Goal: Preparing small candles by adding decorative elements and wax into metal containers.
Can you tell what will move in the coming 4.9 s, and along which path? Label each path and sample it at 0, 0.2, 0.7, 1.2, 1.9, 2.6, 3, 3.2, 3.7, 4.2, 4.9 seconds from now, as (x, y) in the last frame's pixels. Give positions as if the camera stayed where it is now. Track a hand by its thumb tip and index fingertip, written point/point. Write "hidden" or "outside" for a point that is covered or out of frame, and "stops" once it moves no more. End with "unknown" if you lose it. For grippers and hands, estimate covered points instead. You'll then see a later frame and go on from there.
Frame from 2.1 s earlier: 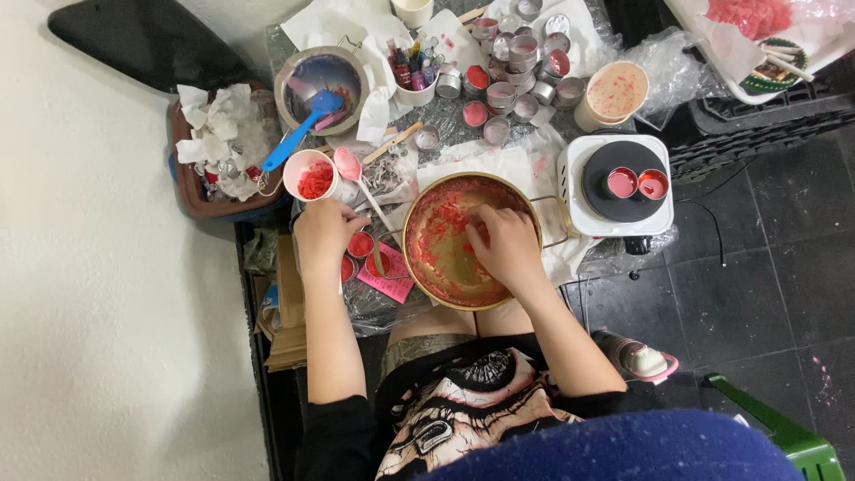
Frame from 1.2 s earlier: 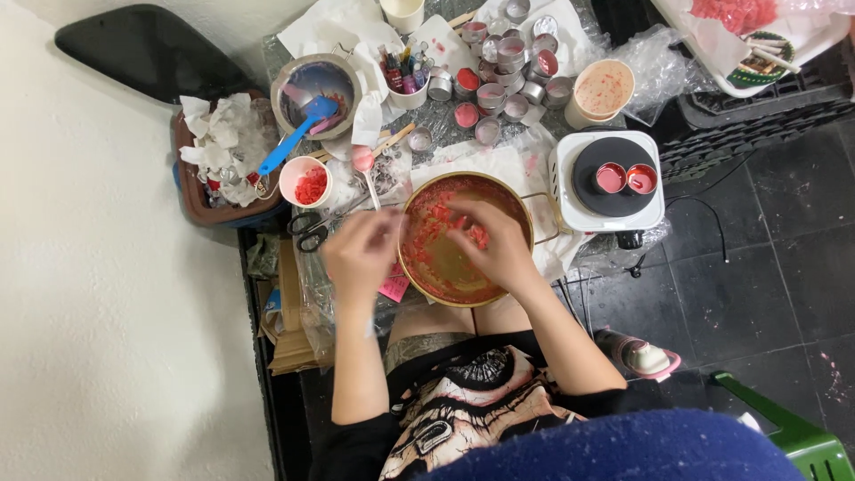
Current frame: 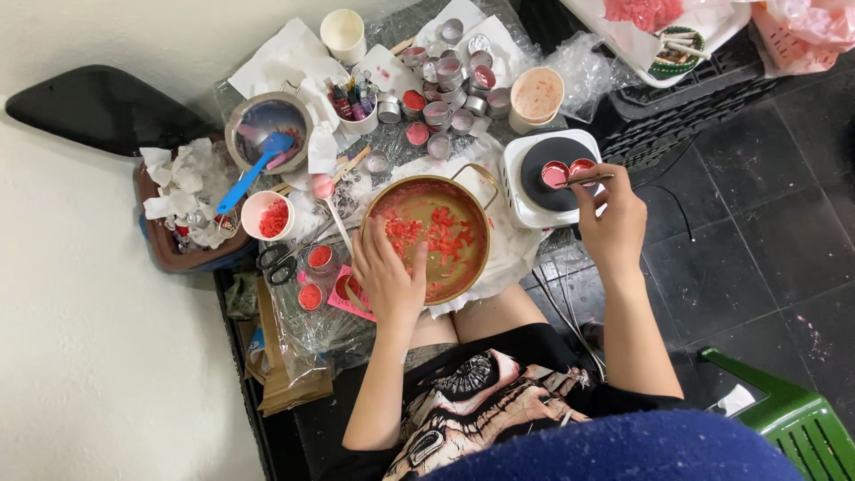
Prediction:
metal tweezers: (588, 179) (580, 177) (578, 177) (539, 196) (447, 221) (448, 214) (454, 211) (454, 213) (475, 209) (512, 66) (512, 68)
tealight tin with melting pink wax: (554, 174) (554, 174) (551, 171) (499, 193) (412, 217) (423, 205) (430, 201) (429, 202) (431, 218) (493, 79) hidden
left hand: (424, 243)/(378, 217) (425, 246)/(383, 219) (426, 246)/(386, 221) (395, 247)/(381, 218) (342, 273)/(346, 222) (381, 260)/(357, 220) (444, 287)/(372, 225) (448, 315)/(372, 226) (453, 310)/(375, 224) (458, 312)/(375, 228) (460, 314)/(378, 227)
right hand: (575, 184)/(591, 173) (570, 183)/(584, 171) (571, 183)/(580, 174) (528, 202)/(539, 190) (449, 220)/(448, 223) (460, 215)/(459, 218) (464, 214)/(465, 216) (465, 212)/(456, 217) (470, 218)/(479, 208) (509, 74)/(525, 57) (507, 76)/(516, 57)

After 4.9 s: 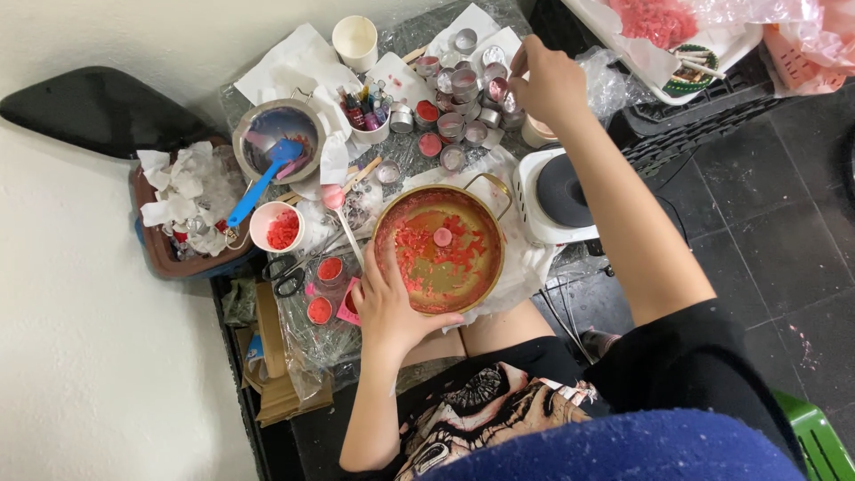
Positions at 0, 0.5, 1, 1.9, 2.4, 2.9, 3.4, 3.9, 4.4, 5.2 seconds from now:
metal tweezers: (517, 77) (620, 160) (626, 190) (619, 199) (477, 238) (465, 228) (465, 230) (476, 225) (485, 219) (513, 79)
tealight tin with melting red wax: (587, 188) (587, 188) (601, 188) (590, 191) (449, 235) (428, 229) (428, 230) (435, 232) (455, 230) (499, 83)
right hand: (512, 86)/(521, 67) (599, 169)/(615, 153) (616, 201)/(630, 188) (606, 204)/(619, 196) (477, 246)/(487, 236) (466, 228)/(470, 225) (467, 229)/(468, 230) (474, 229)/(476, 226) (483, 231)/(490, 214) (513, 92)/(520, 76)

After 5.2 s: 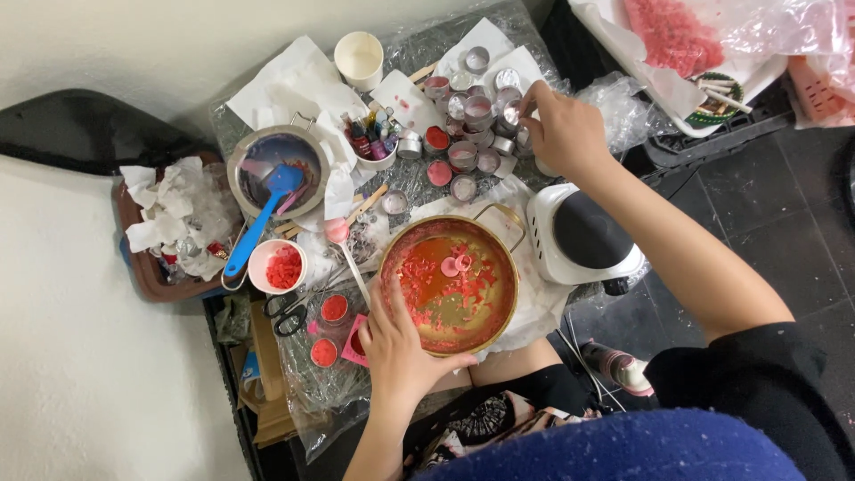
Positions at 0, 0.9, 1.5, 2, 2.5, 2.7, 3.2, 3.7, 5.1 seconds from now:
metal tweezers: (522, 110) (470, 290) (418, 270) (369, 238) hidden hidden hidden hidden hidden
tealight tin with red wax shavings: (334, 309) (320, 309) (369, 304) (363, 303) (353, 289) (357, 289) (391, 317) hidden (405, 230)
white paper tissue: (339, 186) (339, 186) (339, 186) (339, 186) (332, 178) (348, 159) (399, 280) (413, 296) (438, 273)
left hand: (477, 360)/(385, 276) (335, 317)/(312, 296) (386, 309)/(366, 287) (380, 307)/(355, 293) (369, 297)/(336, 279) (373, 299)/(335, 280) (417, 307)/(387, 278) (424, 296)/(427, 291) (426, 240)/(407, 222)
right hand: (522, 123)/(530, 108) (469, 292)/(472, 284) (429, 284)/(416, 267) (383, 233)/(376, 226) (341, 184)/(340, 172) (376, 167)/(381, 153) (419, 299)/(412, 286) (433, 310)/(413, 290) (455, 254)/(447, 240)

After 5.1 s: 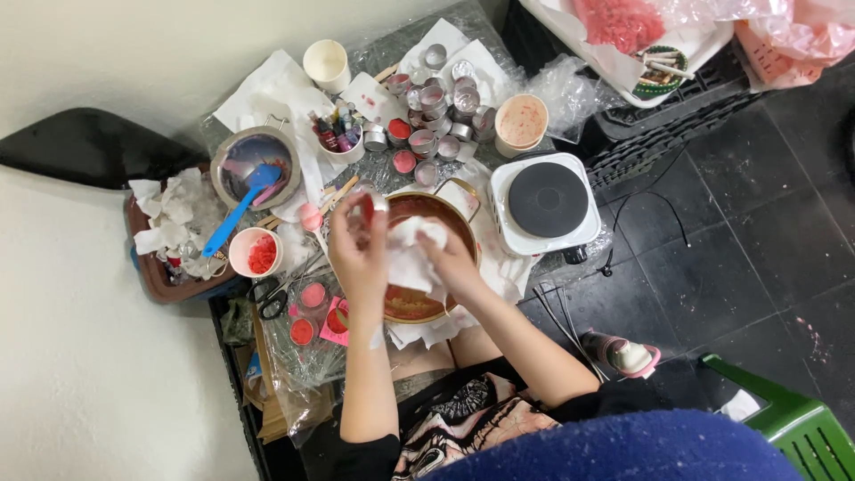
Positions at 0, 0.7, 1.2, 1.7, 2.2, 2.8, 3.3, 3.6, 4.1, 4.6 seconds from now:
tealight tin with red wax shavings: (369, 208) (532, 195) stops
tealight tin with red wax shavings: (302, 331) (302, 331) (296, 323) (286, 310) (365, 264) (377, 266) (373, 267) (371, 267) (367, 268) (384, 263)
white paper tissue: (415, 255) (392, 262) (400, 247) (415, 245) (402, 231) (398, 249) (406, 248) (407, 240) (392, 262) (414, 241)
left hand: (383, 213)/(366, 198) (504, 228)/(490, 181) (315, 329)/(280, 307) (306, 311)/(282, 294) (345, 272)/(360, 243) (395, 259)/(389, 249) (399, 259)/(411, 256) (376, 259)/(383, 240) (385, 267)/(370, 251) (399, 267)/(370, 254)
right hand: (427, 234)/(421, 221) (393, 256)/(399, 241) (401, 240)/(400, 225) (421, 225)/(419, 210) (424, 237)/(421, 208) (407, 267)/(396, 242) (413, 274)/(399, 251) (416, 271)/(404, 242) (391, 287)/(385, 248) (409, 261)/(402, 247)

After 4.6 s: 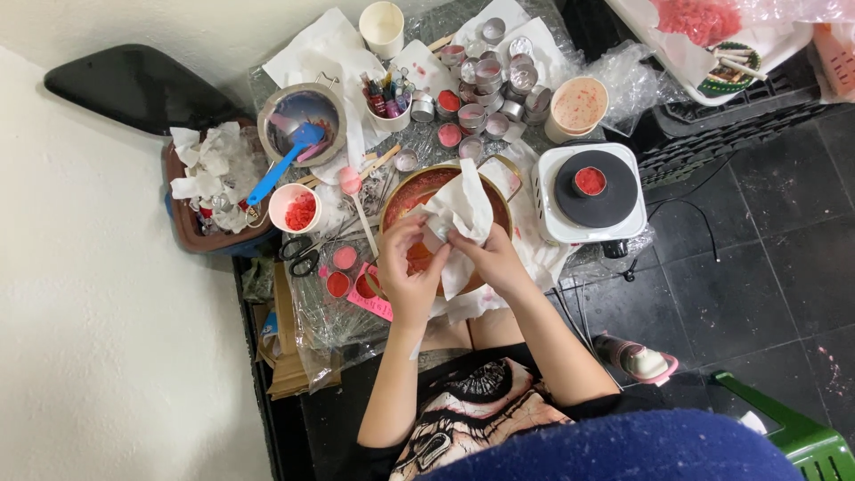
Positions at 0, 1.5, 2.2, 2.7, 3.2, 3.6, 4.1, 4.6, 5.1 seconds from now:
tealight tin with red wax shavings: (433, 238) (533, 193) (626, 203) stops
white paper tissue: (460, 220) (449, 233) (493, 212) (386, 196) (377, 136) (360, 121) stops
tealight tin with red wax: (448, 102) (448, 102) (448, 102) (448, 102) (440, 111) (435, 119) (427, 130) (399, 164) (387, 167)
left hand: (448, 243)/(420, 226) (535, 212)/(535, 176) (606, 248)/(621, 189) (381, 207)/(388, 181) (387, 171)/(393, 154) (353, 162)/(363, 147) (418, 174)/(402, 126) (412, 173)/(397, 143) (397, 176)/(380, 149)
right hand: (452, 240)/(445, 226) (457, 249)/(450, 228) (486, 223)/(494, 204) (422, 186)/(417, 166) (462, 118)/(454, 106) (455, 128)/(451, 109) (429, 147)/(430, 120) (449, 144)/(440, 99) (436, 131)/(433, 92)

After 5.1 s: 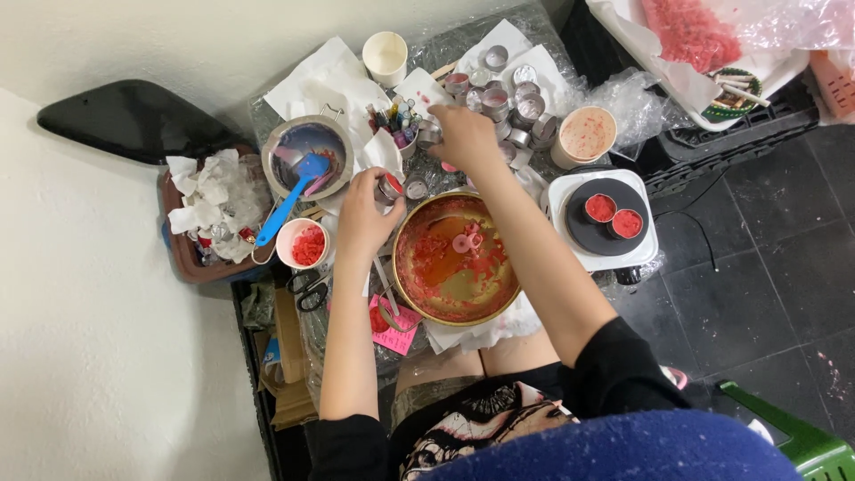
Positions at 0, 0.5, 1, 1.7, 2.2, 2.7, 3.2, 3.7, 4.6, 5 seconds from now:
tealight tin with red wax: (389, 188) (390, 191) (381, 200) (347, 257) hidden hidden hidden hidden (421, 146) (421, 146)
tealight tin with pink wax: (448, 164) (423, 144) (385, 173) (351, 239) (362, 205) (366, 198) (384, 203) stops
tealight tin with pink wax: hidden hidden hidden (447, 157) (437, 144) (384, 191) (393, 183) (393, 165) stops
left hand: (399, 198)/(382, 171) (402, 202)/(385, 175) (405, 199)/(373, 159) (375, 245)/(362, 228) (383, 205)/(368, 195) (382, 199)/(366, 182) (402, 209)/(367, 181) stops
right hand: (436, 151)/(432, 113) (433, 170)/(433, 141) (395, 197)/(393, 164) (470, 167)/(461, 152) (435, 163)/(441, 134) (389, 196)/(373, 177) (477, 144)/(479, 138) (453, 140)/(451, 135) (494, 151)/(498, 149) (477, 131)/(488, 136)

